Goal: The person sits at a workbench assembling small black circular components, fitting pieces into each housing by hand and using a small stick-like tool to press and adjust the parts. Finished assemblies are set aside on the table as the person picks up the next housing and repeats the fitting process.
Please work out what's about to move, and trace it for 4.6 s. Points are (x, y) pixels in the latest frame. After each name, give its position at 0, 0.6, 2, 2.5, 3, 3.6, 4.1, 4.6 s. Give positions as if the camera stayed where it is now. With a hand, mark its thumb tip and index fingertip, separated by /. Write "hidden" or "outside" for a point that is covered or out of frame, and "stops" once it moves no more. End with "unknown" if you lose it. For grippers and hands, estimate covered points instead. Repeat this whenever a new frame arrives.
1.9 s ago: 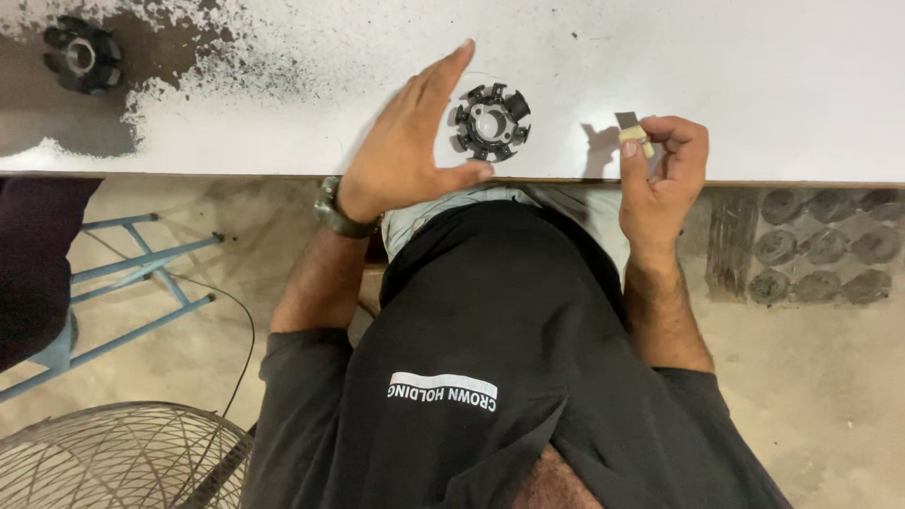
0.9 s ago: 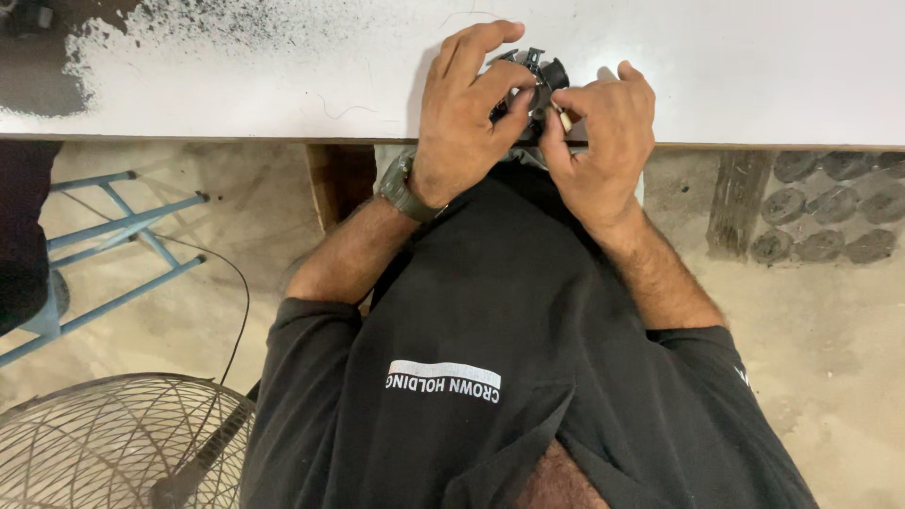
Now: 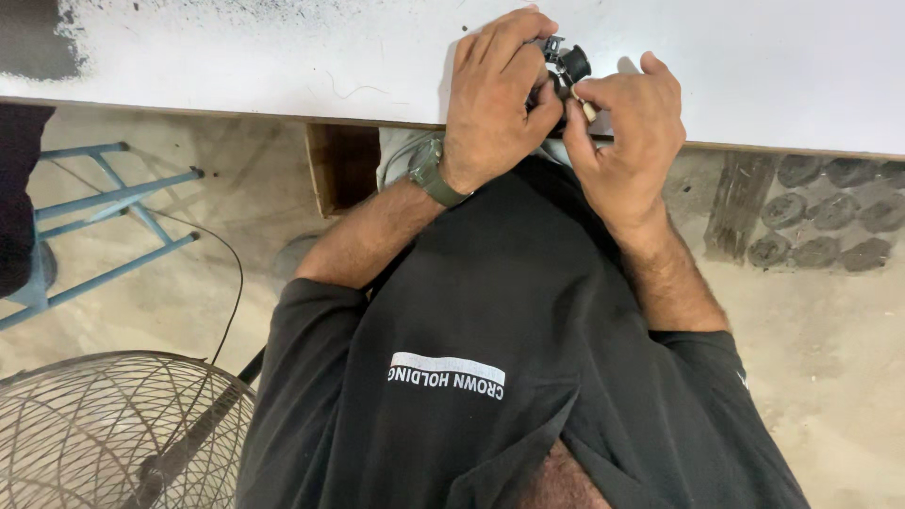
black stator ring with metal hub: (552, 79) (553, 83) (551, 89) (659, 56) outside outside (780, 5) (780, 5)
black stator ring with metal hub: outside outside outside outside outside (499, 47) (524, 72) (532, 77)
small blade with taped handle: (584, 106) (597, 92) (575, 107) (696, 59) outside outside (564, 85) (561, 77)
left hand: (543, 89)/(535, 85) (545, 63)/(550, 38) (524, 84)/(525, 65) (338, 34)/(331, 20) outside (534, 96)/outside (518, 78)/(501, 68) (510, 97)/(516, 64)
right hand: (575, 102)/(584, 92) (589, 87)/(600, 78) (561, 99)/(572, 89) (684, 58)/(695, 53) (811, 25)/(828, 8) outside (559, 79)/(570, 65) (554, 82)/(567, 63)

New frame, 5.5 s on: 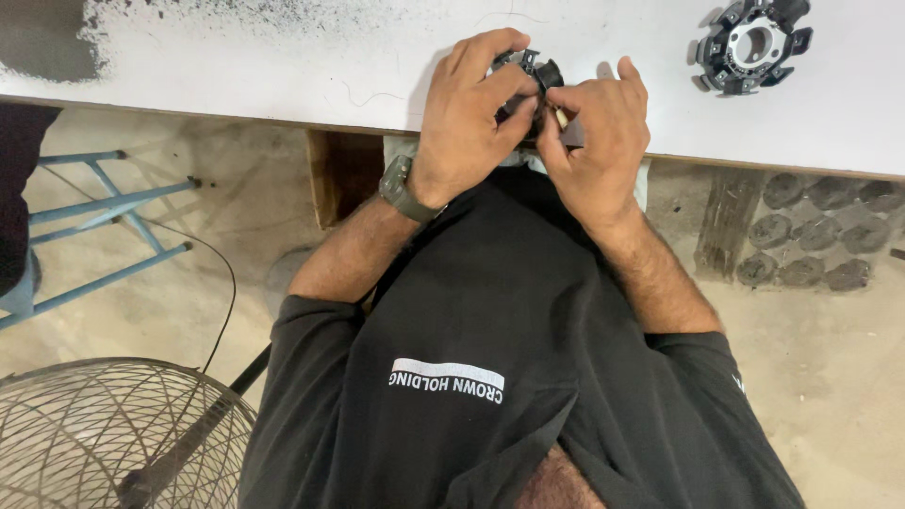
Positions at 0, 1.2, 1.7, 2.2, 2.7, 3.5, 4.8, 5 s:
black stator ring with metal hub: (523, 96) (528, 101) (532, 103) (532, 101) (528, 102) (739, 41) (769, 50) (769, 50)
small blade with taped handle: (559, 115) (574, 112) (565, 105) (553, 114) (550, 115) (764, 40) (652, 47) (654, 46)
left hand: (527, 104)/(523, 92) (523, 84)/(522, 54) (521, 93)/(529, 73) (506, 86)/(505, 75) (502, 98)/(504, 81) (428, 111)/(404, 65) outside outside
right hand: (550, 111)/(555, 97) (562, 111)/(572, 98) (557, 102)/(564, 90) (539, 107)/(546, 95) (538, 107)/(543, 95) (738, 56)/(759, 44) (653, 54)/(671, 42) (651, 55)/(670, 39)

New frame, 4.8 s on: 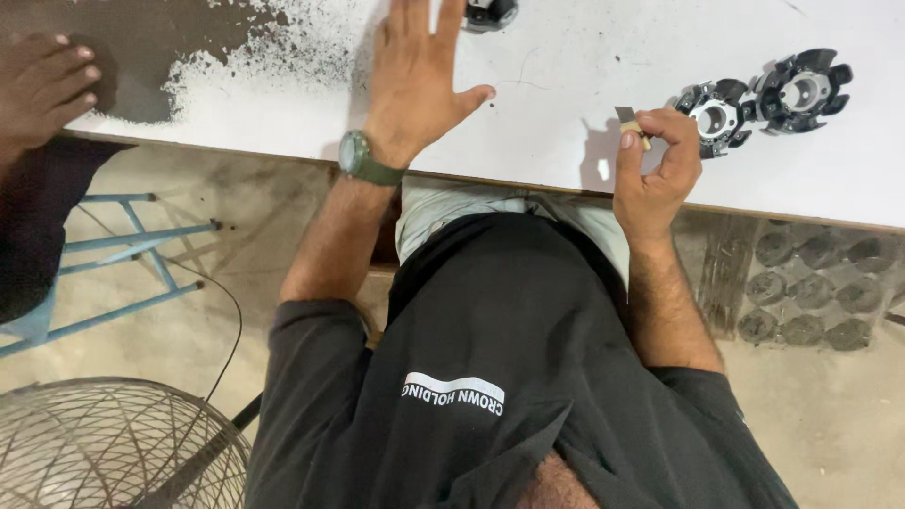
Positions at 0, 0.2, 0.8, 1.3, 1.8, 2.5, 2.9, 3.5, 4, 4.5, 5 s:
black stator ring with metal hub: (488, 11) (512, 10) (530, 169) (530, 172) (537, 177) (537, 169) (542, 169) (533, 172) (537, 179) stops
small blade with taped handle: (631, 127) (632, 127) (625, 150) (565, 194) (567, 191) (568, 192) (569, 194) (574, 182) (570, 189) (561, 191) (557, 188)
left hand: (488, 86)/outside (504, 65)/(498, 19) (535, 207)/(529, 122) (530, 178)/(526, 160) (530, 182)/(530, 171) (533, 170)/(530, 162) (535, 172)/(532, 164) (524, 154)/(526, 145) (528, 164)/(532, 151) (518, 170)/(518, 161) (517, 175)/(517, 167)
right hand: (632, 133)/(645, 124) (630, 133)/(644, 122) (621, 158)/(636, 147) (555, 188)/(563, 178) (555, 187)/(564, 176) (556, 187)/(565, 178) (560, 184)/(563, 175) (562, 175)/(572, 166) (556, 182)/(564, 172) (547, 185)/(555, 174) (547, 179)/(550, 173)

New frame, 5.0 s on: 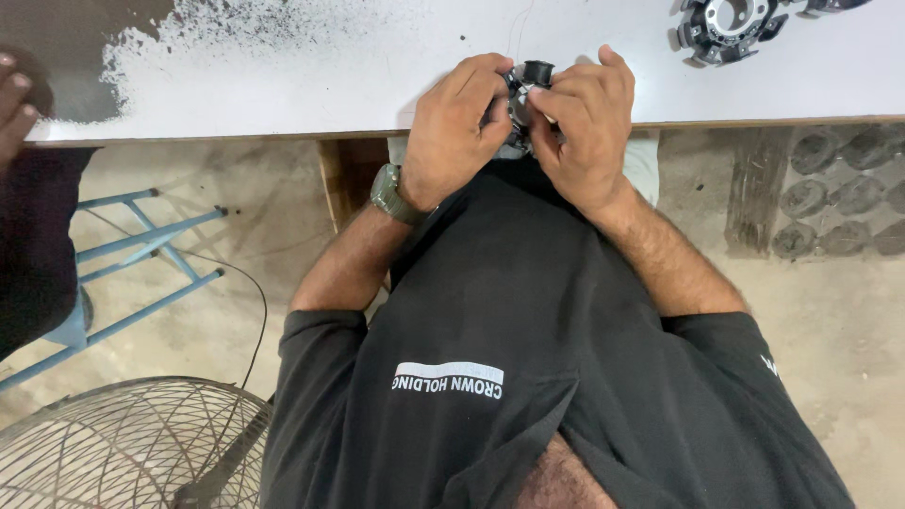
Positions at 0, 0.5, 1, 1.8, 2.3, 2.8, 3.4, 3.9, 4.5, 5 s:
black stator ring with metal hub: (834, 4) (834, 4) outside hidden hidden hidden hidden hidden hidden hidden
black stator ring with metal hub: (730, 20) (730, 20) outside hidden hidden hidden hidden hidden hidden hidden
black stator ring with metal hub: (522, 105) (542, 84) outside hidden hidden hidden hidden hidden hidden hidden
small blade with taped handle: (544, 110) outside outside outside outside outside outside outside (613, 39) (626, 39)
left hand: (499, 102)/(496, 92) (428, 53)/(403, 18) (425, 61)/(400, 25) (416, 63)/(396, 33) (399, 70)/(384, 40) (413, 72)/(396, 42) outside (477, 132)/(497, 72) outside (531, 114)/(530, 30)
right hand: (535, 102)/(535, 93) (541, 97)/(568, 67) (656, 55)/(711, 29) unknown

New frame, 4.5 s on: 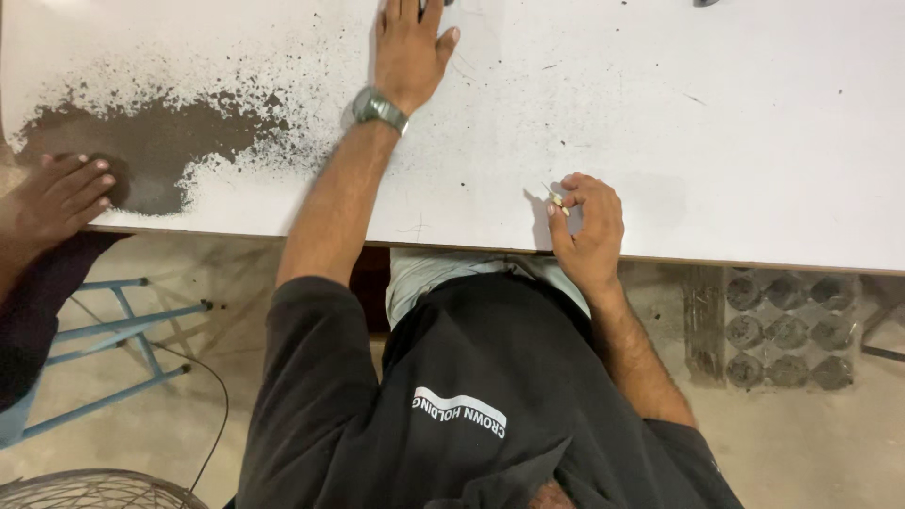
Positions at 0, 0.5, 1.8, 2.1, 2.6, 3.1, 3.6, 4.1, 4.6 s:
small blade with taped handle: (559, 202) (567, 203) (532, 204) (529, 206) (555, 229) (531, 266) (527, 265) hidden hidden
small black coil bobbin: hidden (478, 193) (513, 233) stops
left hand: (459, 31)/outside (503, 245)/(503, 190) (480, 249)/(515, 211) (499, 245)/(512, 228) (503, 249)/(503, 237) (500, 251)/(501, 242) (505, 250)/(508, 243) (496, 246)/(495, 241) (495, 249)/(496, 244)
right hand: (556, 208)/(567, 205) (563, 207)/(576, 207) (512, 250)/(526, 218) (510, 251)/(520, 221) (538, 251)/(541, 239) (521, 259)/(527, 254) (518, 261)/(524, 257) (516, 264)/(520, 265) (516, 258)/(516, 258)

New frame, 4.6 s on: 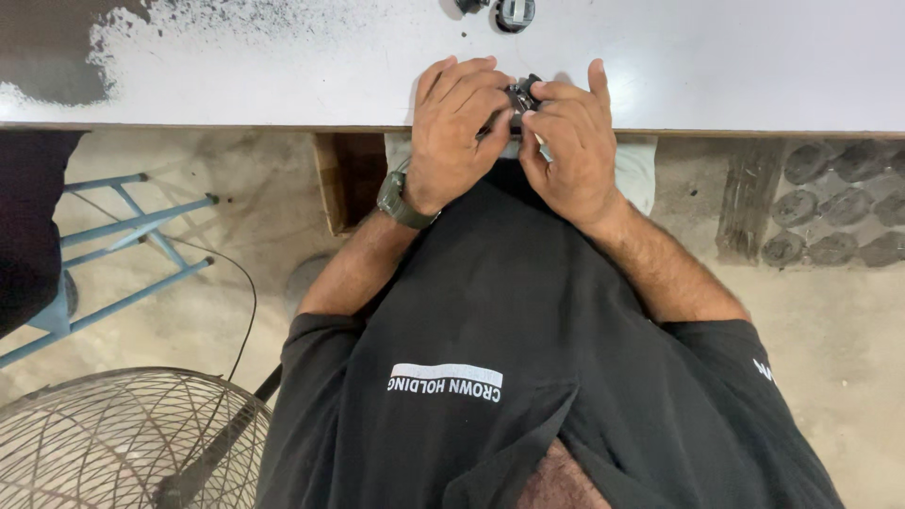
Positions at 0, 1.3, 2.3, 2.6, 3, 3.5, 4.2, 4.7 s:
small blade with taped handle: hidden (550, 69) (547, 136) (580, 101) (597, 86) (569, 59) (574, 63) (564, 64)
small black coil bobbin: (525, 95) (521, 100) (533, 96) (567, 61) outside stops
small black coil bobbin: (515, 14) (515, 14) (515, 14) (515, 14) (501, 44) (522, 91) (529, 87) (532, 92)
left hand: (503, 112)/(504, 104) (496, 100)/(495, 90) (512, 109)/(500, 103) (513, 74)/(504, 52) (505, 64)/(497, 21) (536, 107)/(517, 82) (512, 98)/(510, 81) (530, 93)/(519, 75)
right hand: (531, 123)/(530, 123) (523, 120)/(536, 90) (538, 124)/(539, 119) (574, 96)/(576, 82) (594, 108)/(583, 93) (537, 114)/(550, 77) stops

